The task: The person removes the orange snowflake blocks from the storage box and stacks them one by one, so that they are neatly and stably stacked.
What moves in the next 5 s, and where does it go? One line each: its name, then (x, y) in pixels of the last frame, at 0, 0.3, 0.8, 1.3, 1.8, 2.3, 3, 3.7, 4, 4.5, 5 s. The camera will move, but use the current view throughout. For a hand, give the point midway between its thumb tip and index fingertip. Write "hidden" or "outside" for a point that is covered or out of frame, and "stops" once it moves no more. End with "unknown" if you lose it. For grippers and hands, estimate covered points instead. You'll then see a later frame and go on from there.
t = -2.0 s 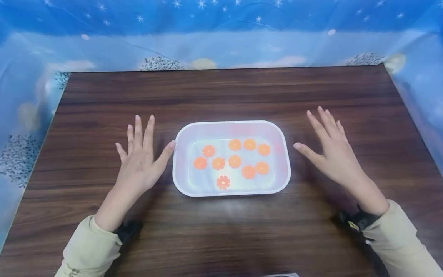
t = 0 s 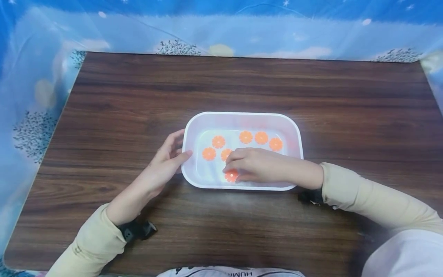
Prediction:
orange snowflake block: (232, 176) (232, 176) (234, 175) (234, 175) (234, 172) (246, 161) (289, 147) (316, 143) (315, 145) (314, 152) (312, 152)
right hand: (226, 175) (227, 176) (228, 174) (228, 175) (229, 172) (243, 162) (280, 151) (306, 145) (306, 147) (305, 152) (303, 153)

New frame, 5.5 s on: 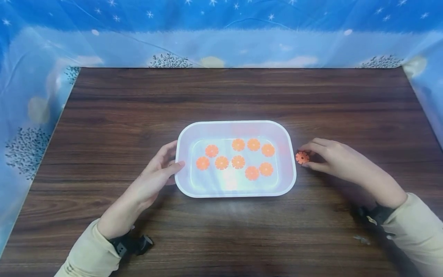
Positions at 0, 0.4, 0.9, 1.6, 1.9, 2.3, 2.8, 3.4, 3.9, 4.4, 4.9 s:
right hand: (295, 158) (297, 149) (283, 148) (258, 163) (258, 169) stops

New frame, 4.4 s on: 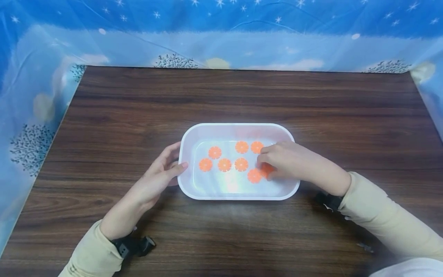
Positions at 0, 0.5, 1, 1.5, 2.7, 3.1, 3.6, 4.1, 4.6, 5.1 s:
orange snowflake block: (267, 171) (268, 172) (266, 174) (273, 167) (315, 161) (313, 161) (311, 161) (309, 160) stops
right hand: (258, 172) (259, 173) (258, 174) (266, 169) (304, 163) (302, 162) (299, 161) stops

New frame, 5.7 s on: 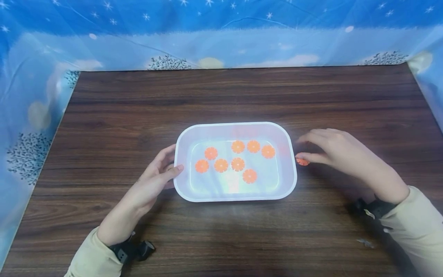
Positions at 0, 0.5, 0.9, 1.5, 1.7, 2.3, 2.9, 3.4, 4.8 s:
orange snowflake block: (269, 152) (269, 152) (269, 152) (269, 152) (269, 152) (266, 153) (265, 155) (264, 156) (262, 159)
right hand: (291, 151) (275, 147) (270, 149) (260, 154) (262, 151) (263, 150) (261, 151) (259, 152) (257, 162)

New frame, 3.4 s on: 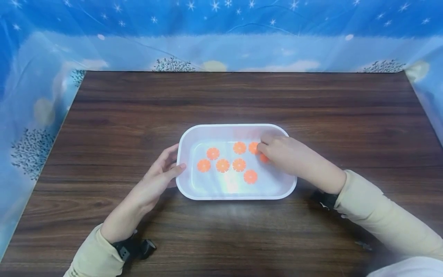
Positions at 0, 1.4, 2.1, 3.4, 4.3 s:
orange snowflake block: (265, 158) (264, 160) (294, 157) (305, 160) (304, 160)
right hand: (261, 154) (259, 162) (287, 158) (297, 162) (296, 163)

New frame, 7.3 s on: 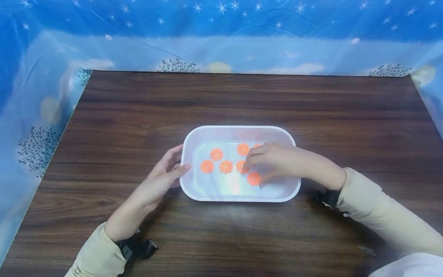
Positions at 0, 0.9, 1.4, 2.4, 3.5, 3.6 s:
orange snowflake block: (254, 179) (254, 179) (255, 179) (259, 171) (312, 150) (313, 152)
right hand: (247, 177) (248, 180) (247, 180) (252, 173) (305, 154) (305, 156)

